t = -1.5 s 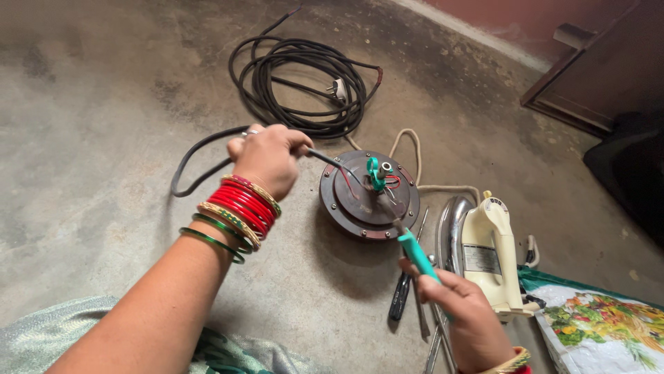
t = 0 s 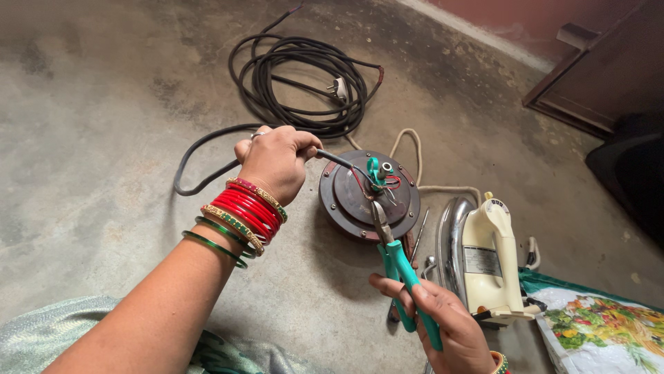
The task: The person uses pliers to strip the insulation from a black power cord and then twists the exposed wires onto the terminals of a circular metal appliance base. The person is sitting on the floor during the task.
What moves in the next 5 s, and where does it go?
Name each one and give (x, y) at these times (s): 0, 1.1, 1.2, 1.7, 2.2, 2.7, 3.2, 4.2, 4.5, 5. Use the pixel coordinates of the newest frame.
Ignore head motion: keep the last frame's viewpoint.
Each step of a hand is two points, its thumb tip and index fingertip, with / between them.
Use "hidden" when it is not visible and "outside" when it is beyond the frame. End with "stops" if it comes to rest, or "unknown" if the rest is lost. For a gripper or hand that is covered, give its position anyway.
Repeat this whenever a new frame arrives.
teal-handled pliers: (396, 260) (409, 257) (412, 258) (434, 265) (440, 262) (430, 264) (420, 259) (407, 254) (402, 246) (401, 248)
black power cord: (323, 154) (330, 172) (333, 179) (339, 182) (335, 176) (333, 179) (339, 182) stops
left hand: (309, 151)/(319, 152) (320, 170)/(325, 168) (329, 177)/(332, 171) (333, 178)/(336, 172) (324, 175)/(330, 172) (324, 178)/(328, 177) (330, 181)/(333, 180) (337, 180)/(337, 180) stops
right hand: (422, 285)/(413, 310) (429, 280)/(411, 295) (433, 281)/(418, 297) (448, 284)/(434, 296) (458, 279)/(444, 292) (453, 279)/(435, 296) (450, 273)/(433, 297) (438, 280)/(427, 302) (432, 269)/(425, 290) (430, 271)/(424, 292)

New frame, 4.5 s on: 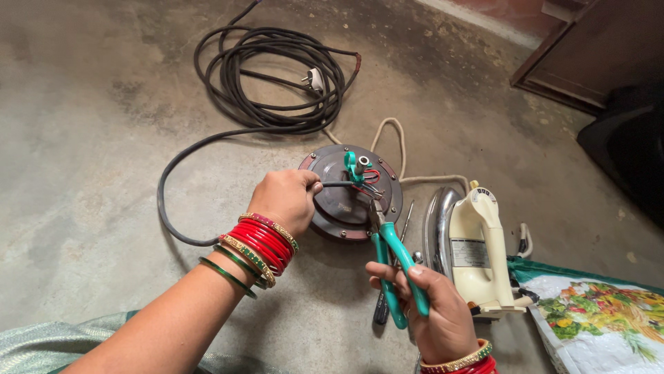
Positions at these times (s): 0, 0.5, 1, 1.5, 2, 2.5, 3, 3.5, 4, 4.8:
teal-handled pliers: (389, 247) (388, 250) (396, 255) (393, 248) (399, 252) (397, 250) (396, 250) (387, 254) (388, 270) (323, 270)
black power cord: (326, 184) (326, 184) (326, 184) (325, 185) (325, 185) (323, 185) (324, 190) (321, 189) (311, 196) (251, 210)
left hand: (319, 184)/(319, 183) (319, 183)/(319, 183) (318, 184)/(319, 183) (318, 184)/(319, 183) (319, 185)/(318, 183) (317, 185)/(318, 183) (314, 190)/(318, 186) (313, 190)/(314, 186) (304, 198)/(304, 191) (237, 217)/(236, 214)
right hand: (420, 269)/(413, 291) (418, 271)/(413, 293) (425, 277)/(414, 299) (422, 270)/(411, 291) (430, 272)/(416, 295) (430, 269)/(411, 292) (427, 268)/(407, 290) (424, 287)/(390, 268) (416, 297)/(387, 286) (317, 314)/(326, 310)

